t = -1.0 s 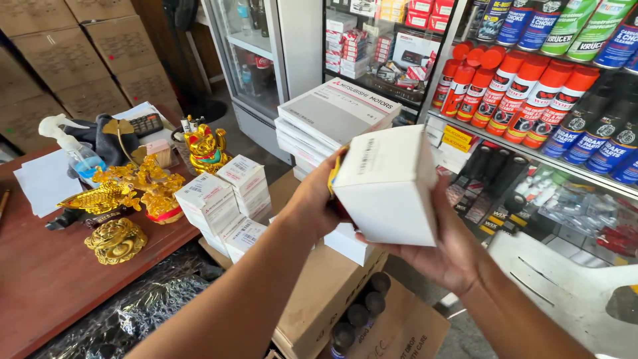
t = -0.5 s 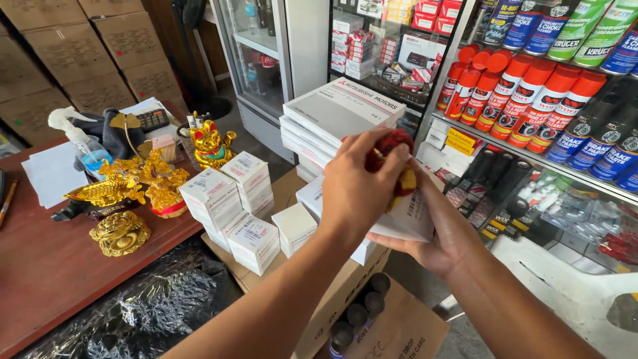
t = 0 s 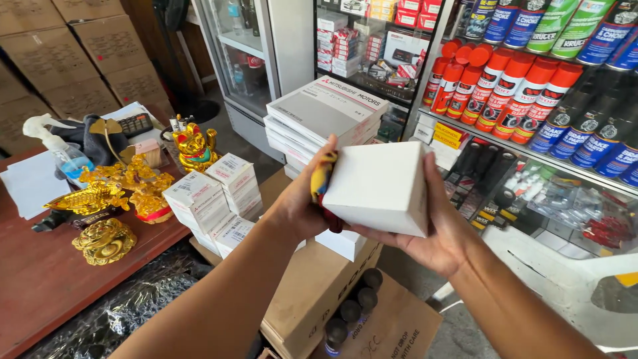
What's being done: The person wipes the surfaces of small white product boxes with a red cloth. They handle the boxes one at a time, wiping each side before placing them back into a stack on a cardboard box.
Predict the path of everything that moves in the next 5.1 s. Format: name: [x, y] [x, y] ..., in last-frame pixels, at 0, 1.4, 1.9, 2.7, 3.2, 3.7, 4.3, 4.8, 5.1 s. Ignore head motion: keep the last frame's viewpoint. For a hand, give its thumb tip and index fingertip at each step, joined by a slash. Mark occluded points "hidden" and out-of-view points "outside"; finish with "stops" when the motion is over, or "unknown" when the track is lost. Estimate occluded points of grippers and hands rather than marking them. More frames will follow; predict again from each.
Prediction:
red cloth with yellow and blue print: [323, 189] [393, 160] [402, 176] [383, 207] [380, 218] [296, 217] [267, 235] [292, 233] [312, 225]
small white box with barcode: [379, 187] [425, 217] [420, 211] [412, 202] [421, 210] [347, 243] [300, 265] [303, 271] [303, 271]
small white box with barcode: [342, 242] [342, 242] [342, 242] [342, 242] [342, 242] [342, 242] [342, 242] [342, 242] [345, 211]
left hand: [329, 141]/[361, 159] [402, 138]/[388, 145] [456, 193]/[435, 158] [358, 176]/[365, 151] [408, 166]/[383, 141] [283, 140]/[289, 157] [226, 174]/[246, 183] [254, 184]/[284, 193] [290, 173]/[311, 183]
right hand: [431, 155]/[381, 165] [444, 185]/[403, 179] [446, 165]/[402, 149] [429, 162]/[391, 174] [421, 170]/[381, 172] [364, 231]/[342, 216] [308, 294]/[325, 234] [352, 253]/[383, 208] [353, 248]/[381, 213]

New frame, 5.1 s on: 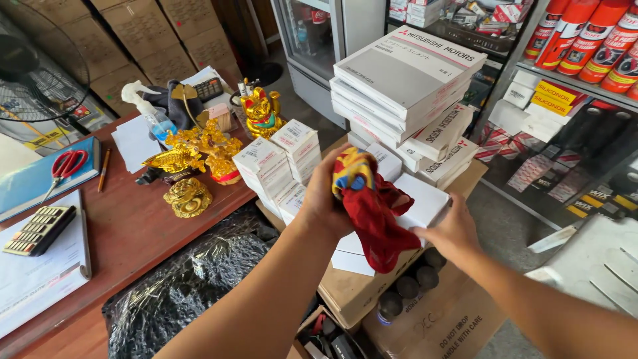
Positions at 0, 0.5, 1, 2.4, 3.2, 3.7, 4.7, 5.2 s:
red cloth with yellow and blue print: [371, 204] [464, 158] [441, 166] [440, 182] [539, 223] [454, 215] [500, 222] [445, 216]
small white box with barcode: [423, 202] [497, 215] hidden hidden hidden hidden hidden hidden
left hand: [349, 145]/[373, 158] [553, 194]/[532, 160] [474, 74]/[466, 87] [467, 108]/[473, 130] [575, 159]/[563, 138] [483, 124]/[496, 157] [549, 120]/[514, 117] [463, 155]/[479, 174]
right hand: [413, 229]/[449, 193] [447, 226]/[505, 178] [487, 221]/[574, 167] [631, 175]/[537, 164] [572, 187]/[563, 182] [608, 180]/[546, 176] [596, 182]/[517, 173] [565, 184]/[514, 181]

